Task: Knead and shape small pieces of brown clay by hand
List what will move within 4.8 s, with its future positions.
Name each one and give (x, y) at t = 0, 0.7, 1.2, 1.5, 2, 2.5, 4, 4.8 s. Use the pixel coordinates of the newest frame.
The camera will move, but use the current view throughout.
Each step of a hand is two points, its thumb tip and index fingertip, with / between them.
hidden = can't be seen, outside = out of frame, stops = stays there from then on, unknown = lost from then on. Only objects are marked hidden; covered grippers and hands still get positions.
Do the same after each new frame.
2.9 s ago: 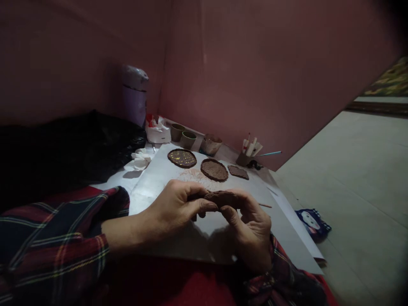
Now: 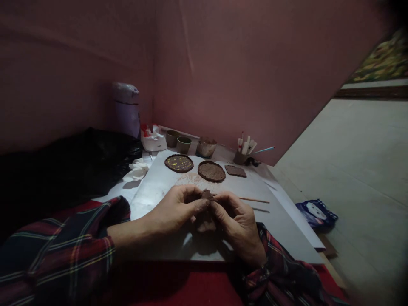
flattened piece of brown clay: (206, 210) (208, 212) (209, 216) (210, 216) (209, 213) (206, 205) (210, 195) (209, 206)
left hand: (215, 201)/(212, 207) (213, 204)/(213, 205) (214, 212)/(215, 217) (215, 207)/(216, 210) (218, 208)/(220, 210) (214, 203)/(215, 201) (208, 192)/(207, 180) (214, 203)/(219, 190)
right hand: (211, 204)/(210, 207) (216, 200)/(213, 205) (216, 205)/(212, 207) (221, 202)/(213, 195) (216, 200)/(213, 204) (212, 202)/(212, 197) (207, 207)/(200, 214) (216, 216)/(211, 205)

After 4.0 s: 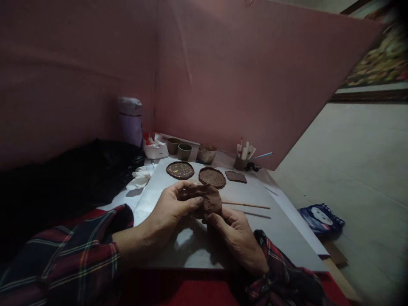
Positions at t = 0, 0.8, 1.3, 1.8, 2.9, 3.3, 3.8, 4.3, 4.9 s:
flattened piece of brown clay: (210, 202) (209, 213) (211, 212) (212, 210) (212, 212) (209, 211) (212, 210) (213, 208) (210, 212)
left hand: (208, 199)/(206, 187) (213, 210)/(218, 197) (222, 236)/(222, 209) (219, 217)/(220, 207) (217, 216)/(221, 207) (214, 222)/(217, 194) (217, 221)/(213, 216) (212, 218)/(220, 213) (208, 206)/(216, 208)
right hand: (207, 214)/(201, 221) (215, 222)/(211, 212) (213, 217)/(219, 217) (218, 217)/(218, 199) (215, 218)/(217, 208) (220, 214)/(216, 210) (224, 208)/(219, 211) (224, 207)/(219, 212) (221, 210)/(215, 214)

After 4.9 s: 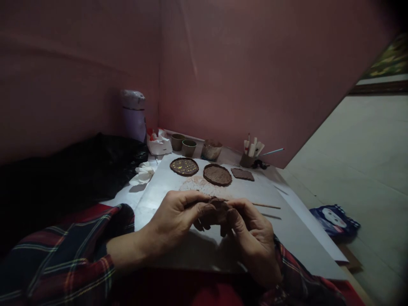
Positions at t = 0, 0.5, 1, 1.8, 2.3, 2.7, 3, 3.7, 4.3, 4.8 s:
flattened piece of brown clay: (216, 211) (213, 219) (219, 211) (225, 204) (216, 211) (217, 213) (220, 216) (216, 222) (220, 222) (217, 226)
left hand: (214, 204)/(223, 206) (218, 212)/(222, 213) (217, 210)/(220, 212) (217, 211)/(218, 207) (216, 208)/(221, 209) (222, 228)/(232, 204) (221, 223)/(230, 211) (225, 231)/(229, 223) (227, 225)/(231, 216) (227, 237)/(241, 225)
right hand: (228, 209)/(222, 213) (222, 219)/(216, 217) (231, 208)/(224, 208) (238, 201)/(230, 204) (228, 211)/(221, 206) (230, 217)/(226, 207) (222, 222)/(227, 199) (220, 234)/(217, 216) (222, 234)/(228, 201) (223, 242)/(221, 201)

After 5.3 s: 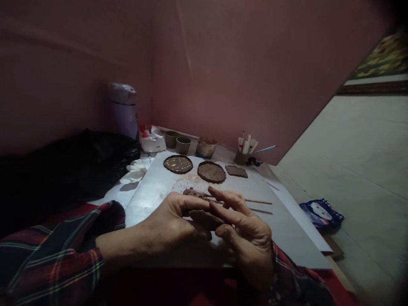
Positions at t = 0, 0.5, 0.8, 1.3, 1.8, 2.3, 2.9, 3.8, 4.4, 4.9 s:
left hand: (215, 235)/(227, 220) (216, 242)/(226, 210) (215, 242)/(226, 215) (219, 232)/(225, 233) (222, 233)/(227, 231) (220, 235)/(223, 228) (206, 228)/(223, 221) (208, 229)/(216, 227) (210, 233)/(214, 229) (210, 233)/(212, 231)
right hand: (217, 225)/(212, 202) (224, 226)/(217, 194) (224, 220)/(213, 201) (214, 222)/(207, 207) (216, 229)/(207, 205) (212, 239)/(208, 199) (215, 241)/(221, 193) (215, 245)/(212, 204) (212, 242)/(209, 206) (209, 239)/(201, 222)

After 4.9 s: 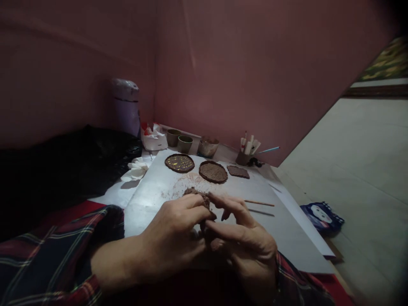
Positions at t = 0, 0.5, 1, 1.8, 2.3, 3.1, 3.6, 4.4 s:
flattened piece of brown clay: (210, 229) (208, 200) (212, 204) (206, 205) (210, 202) (211, 207) (209, 205) (206, 205)
left hand: (212, 234)/(214, 233) (211, 195)/(215, 197) (215, 202)/(218, 204) (216, 211)/(218, 206) (214, 200)/(221, 198) (215, 207)/(217, 209) (215, 203)/(216, 206) (216, 202)/(211, 210)
right hand: (213, 241)/(205, 224) (231, 209)/(223, 192) (225, 213)/(219, 192) (220, 213)/(214, 196) (225, 212)/(220, 190) (227, 206)/(219, 204) (228, 206)/(227, 205) (224, 211)/(220, 209)

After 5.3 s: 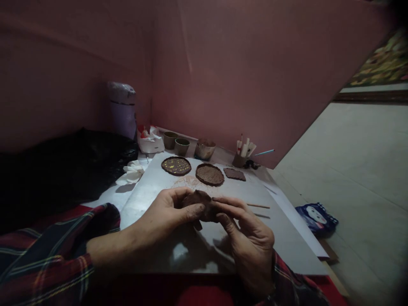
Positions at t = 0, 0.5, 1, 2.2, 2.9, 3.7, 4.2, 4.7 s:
flattened piece of brown clay: (201, 207) (203, 214) (207, 213) (200, 211) (188, 180) (193, 196) (194, 199) (193, 201)
small scrap of brown clay: hidden hidden hidden hidden (227, 216) (220, 208) stops
left hand: (210, 206)/(208, 209) (212, 223)/(214, 217) (213, 218)/(220, 214) (211, 214)/(212, 215) (199, 181)/(200, 177) (205, 197)/(206, 196) (199, 198)/(205, 196) (195, 189)/(197, 177)
right hand: (217, 213)/(214, 206) (216, 213)/(211, 208) (226, 212)/(218, 195) (206, 218)/(206, 204) (235, 205)/(222, 200) (224, 206)/(217, 206) (225, 205)/(218, 203) (219, 207)/(218, 201)

